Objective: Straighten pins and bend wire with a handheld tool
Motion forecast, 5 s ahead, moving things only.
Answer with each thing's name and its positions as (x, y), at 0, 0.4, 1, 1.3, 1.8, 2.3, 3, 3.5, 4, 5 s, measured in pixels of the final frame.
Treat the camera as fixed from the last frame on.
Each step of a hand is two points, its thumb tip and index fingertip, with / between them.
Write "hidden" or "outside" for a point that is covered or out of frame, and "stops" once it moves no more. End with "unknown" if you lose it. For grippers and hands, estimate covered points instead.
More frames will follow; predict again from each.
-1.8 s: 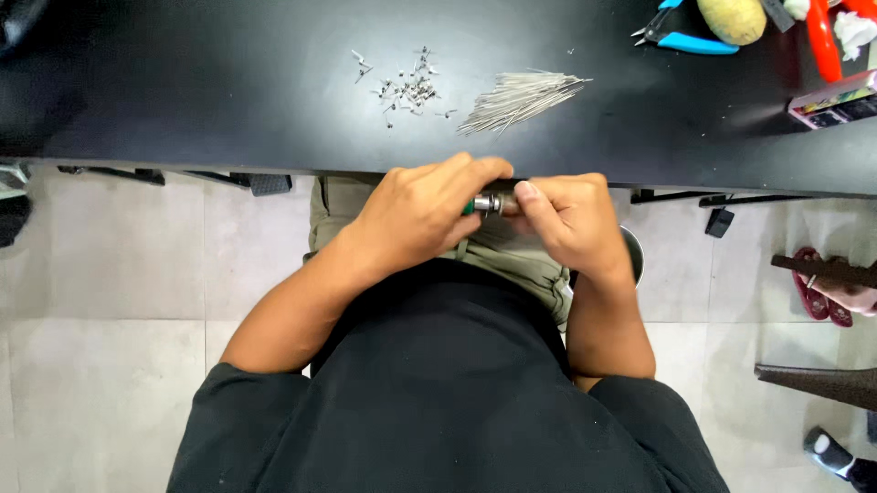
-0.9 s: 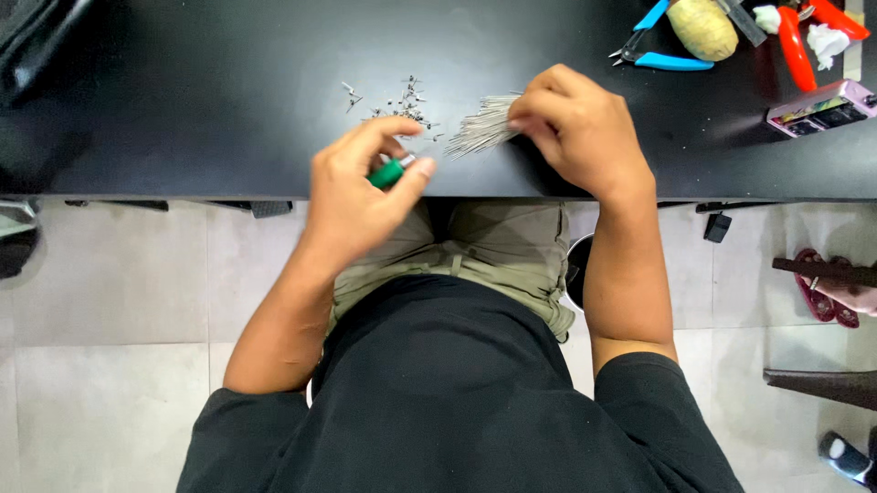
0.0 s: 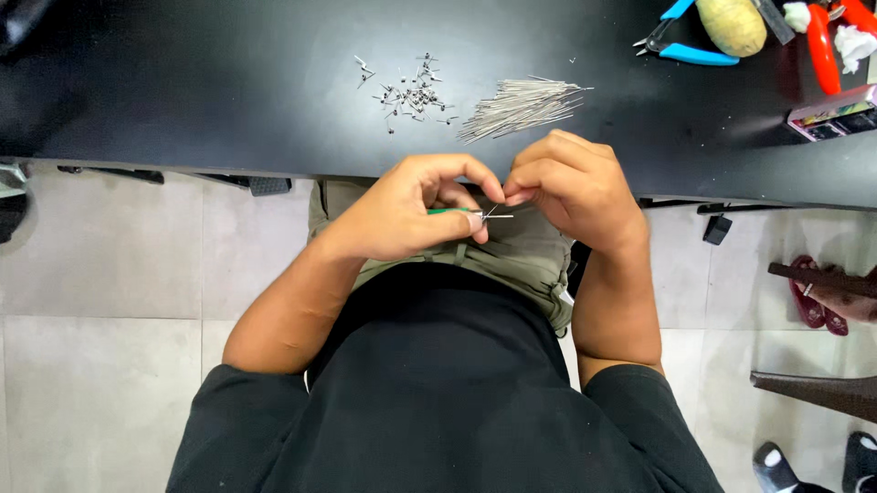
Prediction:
green-handled coiling rod: (459, 212) (454, 208) (455, 202) (473, 204) (480, 205) (476, 209) (441, 160) (411, 161) (480, 219) (458, 196)
metal winding cap with green end: hidden (543, 169) (501, 199) (514, 205) (511, 208) (507, 205) (597, 136) hidden hidden (521, 191)
thin silver wire piece: (495, 207) (486, 205) (485, 198) (494, 185) (495, 207) (485, 211) hidden hidden hidden hidden
thin silver wire piece: hidden hidden hidden hidden hidden hidden hidden hidden (508, 207) (484, 191)
left hand: (477, 220)/(505, 197) (473, 221)/(498, 198) (473, 210)/(483, 183) (483, 216)/(479, 191) (470, 194)/(500, 174) (466, 205)/(482, 198) (462, 180)/(472, 105) (449, 150)/(442, 121) (487, 225)/(515, 197) (478, 210)/(485, 175)
right hand: (503, 183)/(511, 192) (521, 186)/(516, 174) (511, 200)/(510, 215) (523, 186)/(520, 221) (522, 189)/(514, 215) (521, 186)/(514, 210) (570, 153)/(566, 118) (552, 106)/(551, 106) (521, 174)/(527, 182) (524, 197)/(532, 193)

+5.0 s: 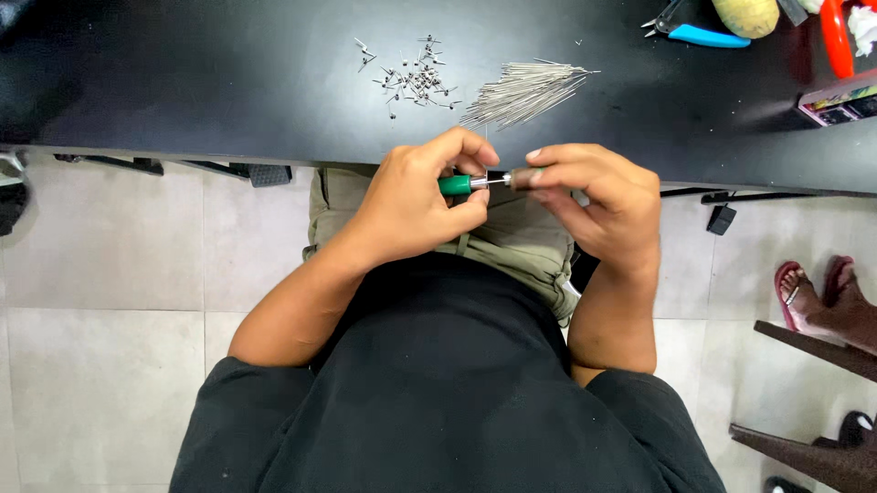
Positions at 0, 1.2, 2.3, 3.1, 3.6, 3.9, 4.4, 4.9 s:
green-handled coiling rod: (460, 183) (468, 201) (408, 116) (467, 205) (456, 186) (456, 186) (470, 196) (472, 196)
metal winding cap with green end: (525, 178) (514, 197) hidden hidden (554, 158) (529, 182) (516, 197) (512, 195)
thin silver wire piece: (486, 178) (488, 207) hidden hidden hidden hidden hidden hidden
thin silver wire piece: hidden hidden hidden (509, 190) (481, 176) (479, 178) (494, 198) (494, 183)
left hand: (481, 198)/(488, 162) (474, 191)/(488, 183) (451, 121)/(432, 69) (486, 214)/(514, 187) (472, 205)/(491, 169) (474, 204)/(480, 161) (478, 214)/(489, 180) (472, 193)/(499, 175)
right hand: (527, 184)/(536, 179) (507, 205)/(505, 185) (590, 98)/(578, 72) (524, 164)/(527, 169) (539, 168)/(529, 135) (518, 190)/(518, 178) (518, 197)/(518, 203) (514, 193)/(521, 202)

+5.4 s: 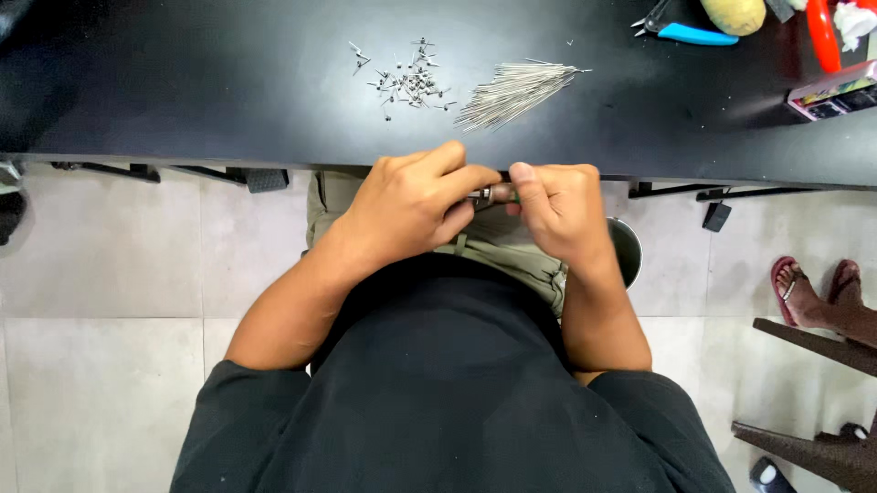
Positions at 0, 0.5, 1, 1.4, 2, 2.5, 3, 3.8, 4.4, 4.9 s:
green-handled coiling rod: (473, 196) (462, 194) (374, 112) (437, 180) (468, 213) (459, 191) (456, 187) (484, 201) (474, 197) (459, 202)
metal winding cap with green end: (506, 193) (499, 193) hidden hidden hidden (537, 180) (527, 182) (516, 199) (505, 193) (503, 198)
thin silver wire piece: hidden hidden hidden hidden (501, 210) (485, 183) (480, 180) (499, 196) (481, 202) (478, 204)
left hand: (466, 191)/(492, 167) (466, 201)/(497, 145) (426, 99)/(398, 84) (467, 172)/(478, 158) (491, 220)/(512, 207) (477, 210)/(488, 176) (473, 204)/(481, 167) (483, 203)/(496, 182) (465, 192)/(480, 186) (463, 205)/(479, 191)
right hand: (517, 166)/(519, 212) (514, 179)/(514, 205) (551, 100)/(548, 86) (558, 81)/(552, 92) (502, 194)/(514, 197) (530, 188)/(530, 162) (526, 186)/(529, 181) (532, 173)/(524, 225) (514, 188)/(508, 203) (500, 203)/(497, 187)

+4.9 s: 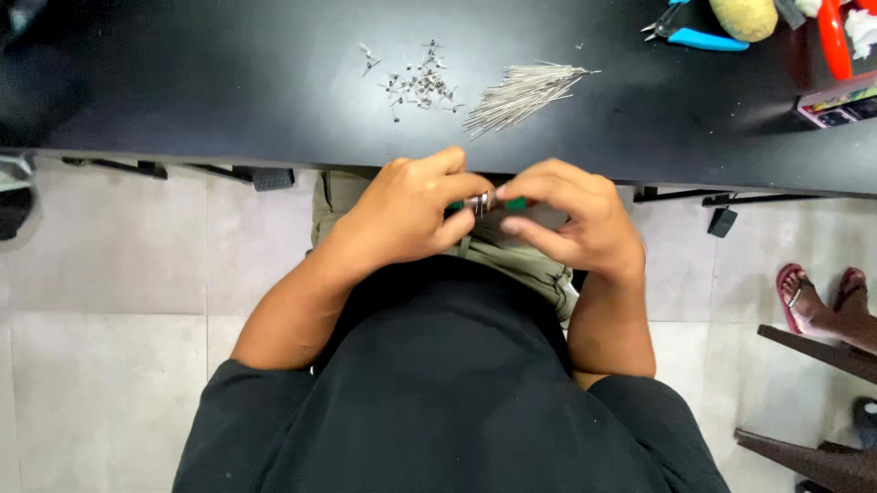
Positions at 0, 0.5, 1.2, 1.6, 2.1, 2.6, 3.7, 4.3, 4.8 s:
green-handled coiling rod: (463, 204) (458, 195) (408, 152) (469, 200) (464, 202) (457, 187) (477, 195) (473, 199) (480, 205)
metal winding cap with green end: (507, 201) (517, 193) hidden hidden (554, 167) (530, 180) (514, 192) (506, 196) (512, 202)
thin silver wire piece: hidden hidden hidden (528, 166) (495, 198) (483, 178) (486, 206) (490, 192) (490, 205)
left hand: (467, 207)/(483, 194) (465, 207)/(495, 139) (443, 140)/(437, 94) (490, 203)/(507, 183) (483, 214)/(505, 194) (476, 201)/(483, 166) (481, 197)/(508, 173) (470, 198)/(501, 148) (471, 201)/(490, 191)
right hand: (504, 206)/(501, 190) (520, 191)/(514, 180) (551, 96)/(548, 94) (546, 125)/(546, 136) (521, 176)/(522, 174) (521, 188)/(525, 180) (514, 204)/(513, 206) (512, 196)/(516, 215) (527, 180)/(524, 211)

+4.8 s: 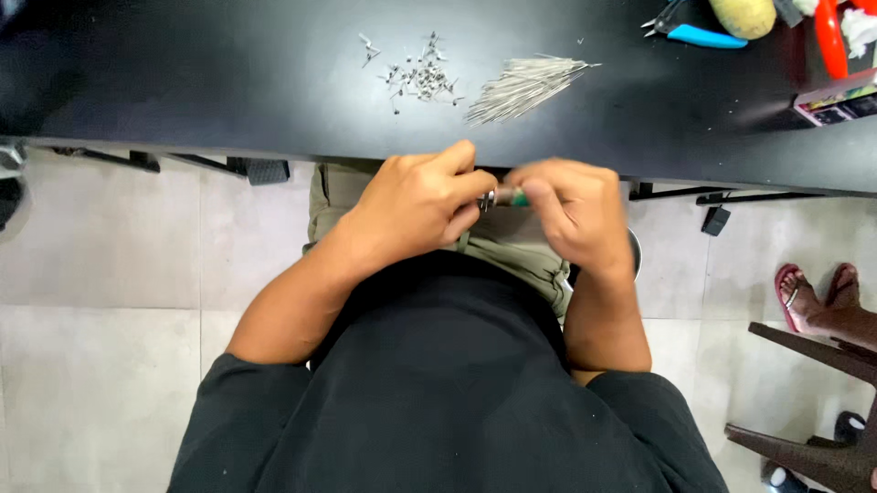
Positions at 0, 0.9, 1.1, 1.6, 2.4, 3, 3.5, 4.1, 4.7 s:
green-handled coiling rod: (480, 200) (392, 109) (378, 102) (388, 128) (498, 209) (455, 193) (447, 195) (452, 198) (443, 233)
metal winding cap with green end: (511, 197) (642, 72) (637, 79) (626, 96) (609, 121) hidden hidden hidden hidden
bunch of straight wires: (526, 86) (526, 86) (526, 86) (528, 109) (552, 112) (542, 101) stops
left hand: (470, 196)/(490, 186) (439, 112)/(421, 57) (428, 90)/(392, 54) (432, 111)/(414, 86) (514, 210)/(513, 119) (486, 192)/(481, 131) (476, 194)/(479, 187) (487, 201)/(490, 194) (466, 239)/(495, 220)
right hand: (527, 175)/(523, 206) (619, 82)/(606, 47) (597, 57)/(591, 47) (546, 110)/(547, 101) (544, 147)/(591, 85) (540, 111)/(545, 91) (562, 100)/(569, 106) (575, 96)/(571, 110) (511, 175)/(510, 198)

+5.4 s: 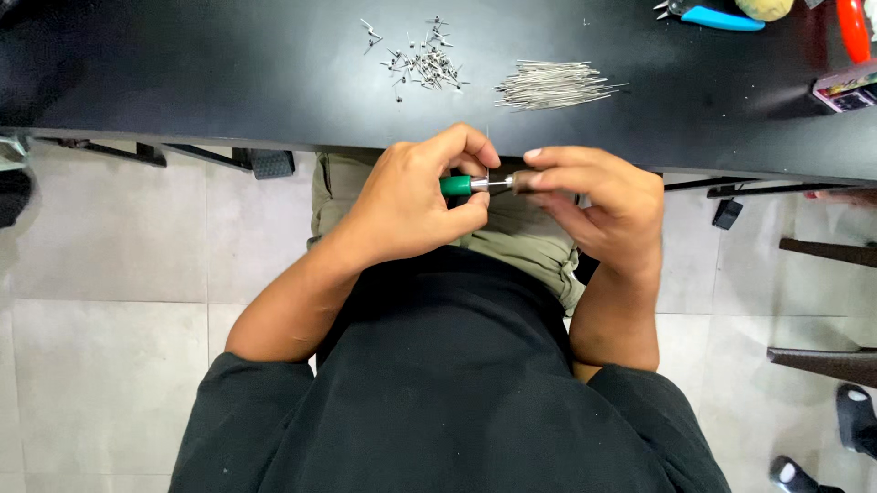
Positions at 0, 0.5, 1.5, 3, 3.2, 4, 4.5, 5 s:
green-handled coiling rod: (460, 185) (483, 203) (476, 199) (440, 159) (486, 199) (467, 181) (476, 192) (477, 186)
metal winding cap with green end: (525, 181) (520, 204) (518, 196) hidden hidden (547, 176) (523, 191) (519, 185)
thin silver wire piece: (488, 178) (500, 197) (491, 204) hidden hidden hidden hidden hidden
thin silver wire piece: hidden hidden hidden hidden (536, 174) (491, 148) (501, 199) (500, 174)
left hand: (479, 200)/(487, 166) (490, 213)/(495, 183) (476, 202)/(493, 190) (470, 145)/(479, 121) (496, 200)/(517, 178) (490, 198)/(494, 161) (487, 202)/(494, 179) (481, 183)/(508, 163)
right hand: (529, 188)/(532, 186) (542, 174)/(534, 232) (527, 185)/(526, 200) (583, 77)/(579, 82) (571, 119)/(566, 139) (534, 184)/(539, 168) (524, 189)/(525, 200) (519, 188)/(520, 194)

